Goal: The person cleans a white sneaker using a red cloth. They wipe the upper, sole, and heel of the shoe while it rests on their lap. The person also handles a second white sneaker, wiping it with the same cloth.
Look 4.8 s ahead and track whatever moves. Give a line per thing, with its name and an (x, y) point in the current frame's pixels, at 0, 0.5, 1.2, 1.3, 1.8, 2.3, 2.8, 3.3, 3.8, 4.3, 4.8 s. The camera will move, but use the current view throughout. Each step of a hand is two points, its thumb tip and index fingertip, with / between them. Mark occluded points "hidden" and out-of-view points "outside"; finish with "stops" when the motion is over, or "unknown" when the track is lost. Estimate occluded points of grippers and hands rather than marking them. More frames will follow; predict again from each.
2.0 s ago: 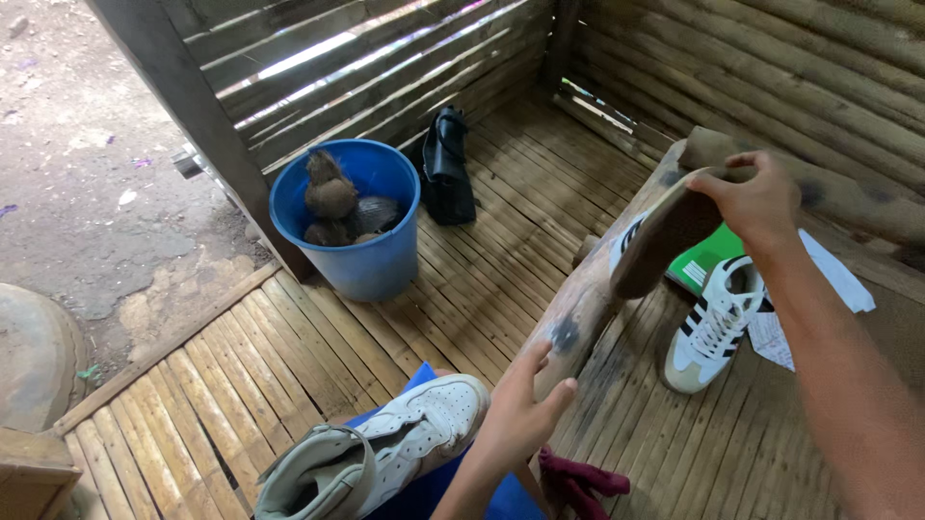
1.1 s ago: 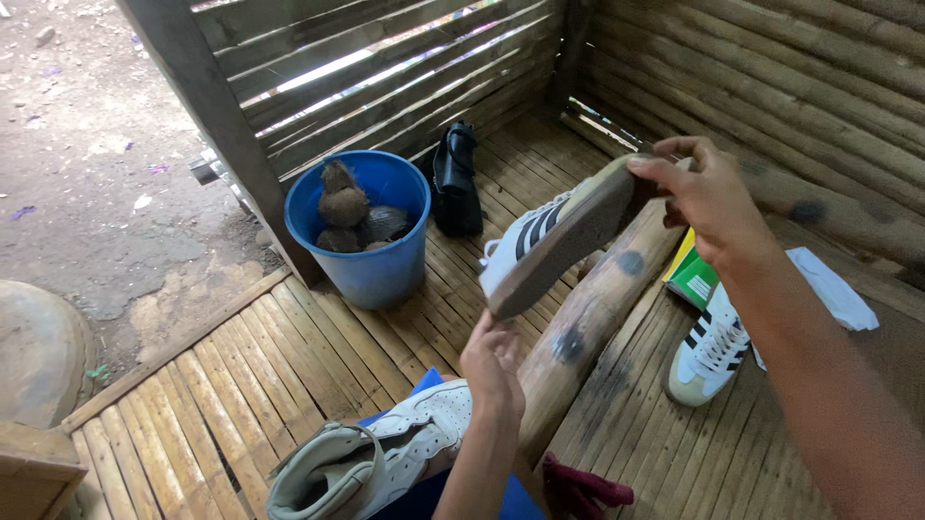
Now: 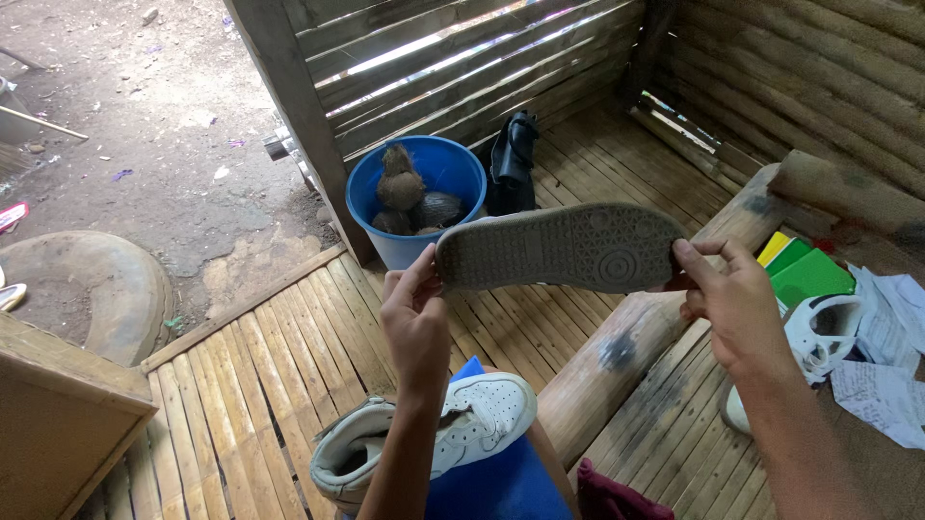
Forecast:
white sneaker with black stripes: (559, 248) (550, 253) (547, 268) (548, 269) (549, 275) (549, 259) (556, 292) (545, 301) (487, 317) (503, 381) (496, 387)
left hand: (434, 299)/(437, 249) (423, 306)/(422, 261) (410, 315)/(420, 270) (410, 316)/(420, 273) (411, 321)/(424, 278) (437, 306)/(426, 279) (469, 337)/(411, 286) (494, 359)/(450, 276) (394, 297)/(398, 243) (408, 312)/(440, 250) (406, 337)/(434, 255)
right hand: (687, 248)/(684, 255) (677, 250)/(678, 254) (673, 256)/(674, 262) (674, 258)/(675, 264) (674, 261)/(679, 271) (676, 287)/(681, 264) (662, 313)/(672, 283) (626, 330)/(629, 298) (618, 372)/(605, 353) (621, 338)/(562, 321) (591, 396)/(568, 383)

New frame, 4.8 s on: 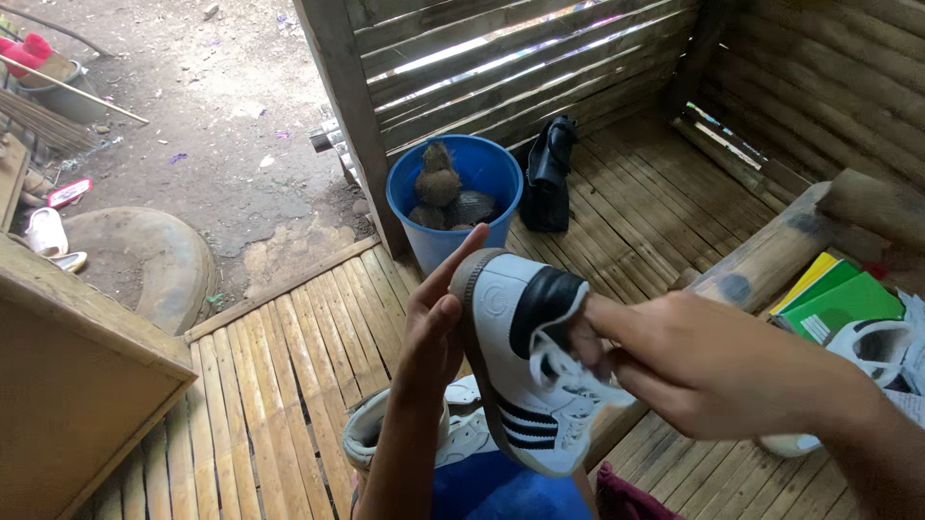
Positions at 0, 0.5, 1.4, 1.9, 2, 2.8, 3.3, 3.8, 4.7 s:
white sneaker with black stripes: (532, 361) (537, 367) (594, 393) (578, 395) (568, 396) (492, 418) (493, 415) (496, 415) (465, 435)
left hand: (451, 304)/(477, 236) (452, 340)/(449, 235) (500, 421)/(470, 241) (482, 412)/(449, 236) (471, 410)/(443, 237) (396, 447)/(355, 213) (383, 435)/(364, 224) (400, 430)/(427, 273) (366, 440)/(404, 360)
right hand: (626, 376)/(603, 363) (707, 460)/(697, 454) (725, 469)/(725, 444) (717, 490)/(727, 465) (708, 504)/(711, 479) outside/(666, 510) outside/(641, 488) outside/(629, 506) outside

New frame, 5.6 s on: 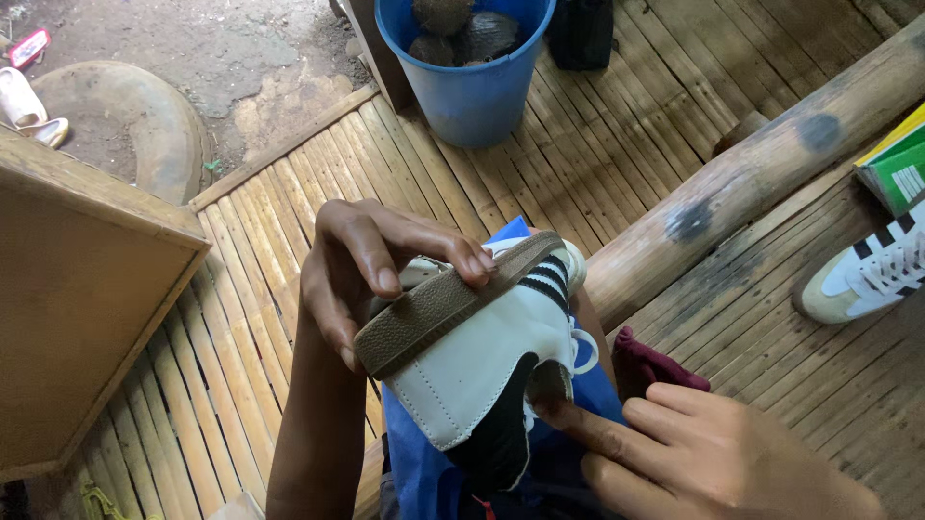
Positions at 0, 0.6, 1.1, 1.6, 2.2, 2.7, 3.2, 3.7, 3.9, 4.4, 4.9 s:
white sneaker with black stripes: (471, 354) (473, 354) (474, 355) (474, 360) (475, 361) (475, 360) (474, 362) (474, 363) (476, 364) (474, 364) (472, 234)
left hand: (348, 366)/(384, 288) (348, 368)/(387, 298) (352, 371)/(388, 298) (350, 377)/(390, 306) (352, 378)/(393, 306) (353, 378)/(392, 308) (352, 381)/(392, 309) (351, 379)/(395, 309) (353, 380)/(396, 317) (352, 380)/(393, 317) (352, 234)/(375, 153)
right hand: (609, 485)/(629, 469) (604, 488)/(625, 469) (617, 495)/(628, 466) (610, 492)/(630, 470) (612, 494)/(628, 467) (610, 491)/(626, 468) (607, 493)/(624, 471) (602, 489)/(623, 469) (606, 494)/(622, 471) (612, 496)/(618, 464) (653, 361)/(688, 367)

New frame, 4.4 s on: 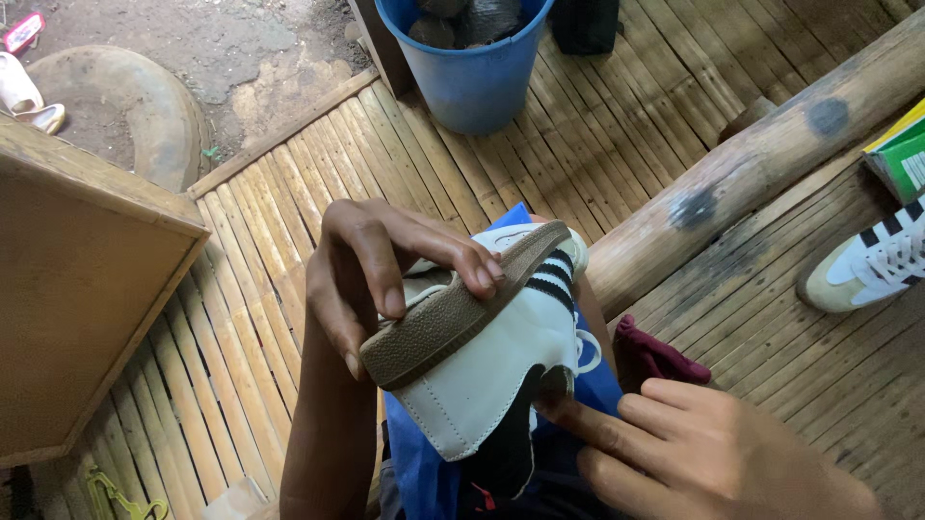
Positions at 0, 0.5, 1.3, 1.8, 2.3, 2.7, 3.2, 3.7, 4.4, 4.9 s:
white sneaker with black stripes: (476, 355) (474, 222) (436, 163) (434, 164) (437, 171) (445, 178) stops
left hand: (351, 371)/(392, 308) (349, 222)/(372, 137) (297, 103)/(340, 75) (300, 106)/(343, 74) (303, 115)/(353, 81) (318, 113)/(371, 80) (317, 125)/(373, 72) (326, 112)/(377, 76) stops
right hand: (615, 488)/(621, 456) (658, 352)/(694, 358) (612, 284)/(623, 284) (607, 284)/(619, 283) (616, 270)/(629, 269) (622, 190)/(613, 170) (500, 176)/(502, 174) (509, 151)/(507, 139) (518, 148)/(515, 141) (510, 159)/(506, 153)

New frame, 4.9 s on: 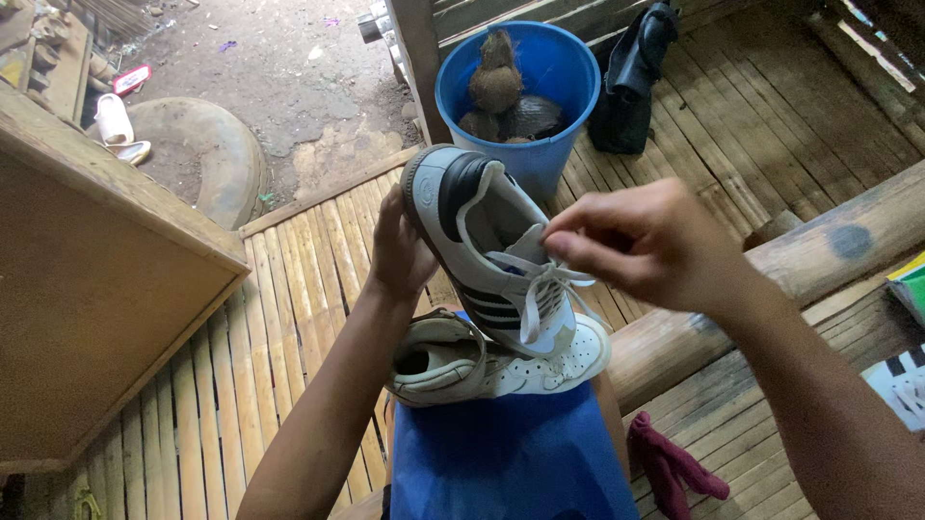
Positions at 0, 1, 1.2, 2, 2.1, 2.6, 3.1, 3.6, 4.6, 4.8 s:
dark red cloth: (671, 462) (671, 462) (655, 499) (736, 334) (729, 306) (347, 308) (309, 326) (380, 310) (562, 234) (539, 204)
right hand: (555, 250)/(550, 244) (639, 413)/(651, 409) (634, 444)/(647, 442) (847, 254)/(794, 223) (794, 213)/(777, 202) (509, 283)/(478, 251) (510, 287)/(498, 250) (531, 261)/(543, 233) (669, 163)/(659, 152) (652, 170)/(655, 171)

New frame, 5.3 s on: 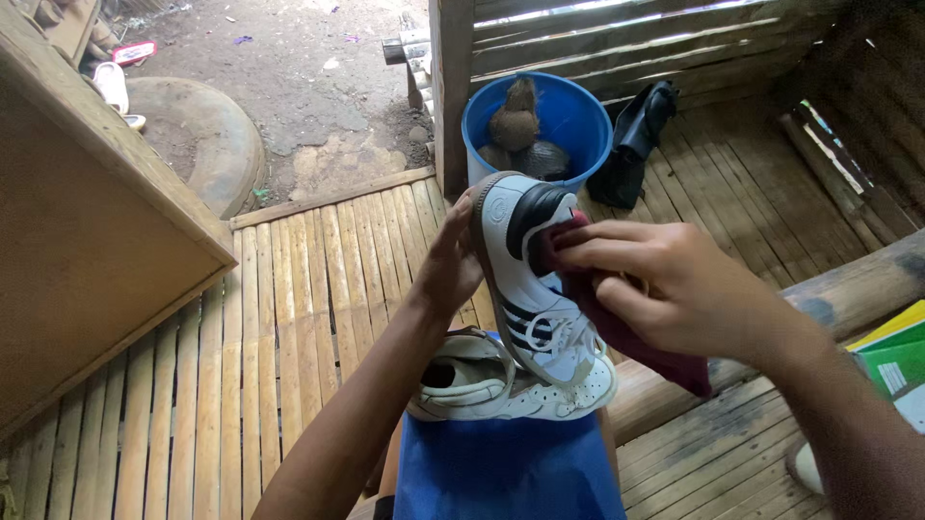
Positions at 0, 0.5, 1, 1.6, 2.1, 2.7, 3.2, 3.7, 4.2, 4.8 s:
dark red cloth: (624, 318) (587, 307) (572, 317) (571, 314) (573, 314) (563, 303) (799, 226) (588, 310) (583, 313) (566, 309)
right hand: (605, 286)/(560, 259) (570, 295)/(539, 257) (573, 292)/(544, 266) (583, 287)/(564, 257) (589, 286)/(581, 262) (598, 252)/(593, 245) (806, 179)/(782, 173) (575, 288)/(552, 260) (567, 293)/(556, 268) (578, 280)/(571, 255)

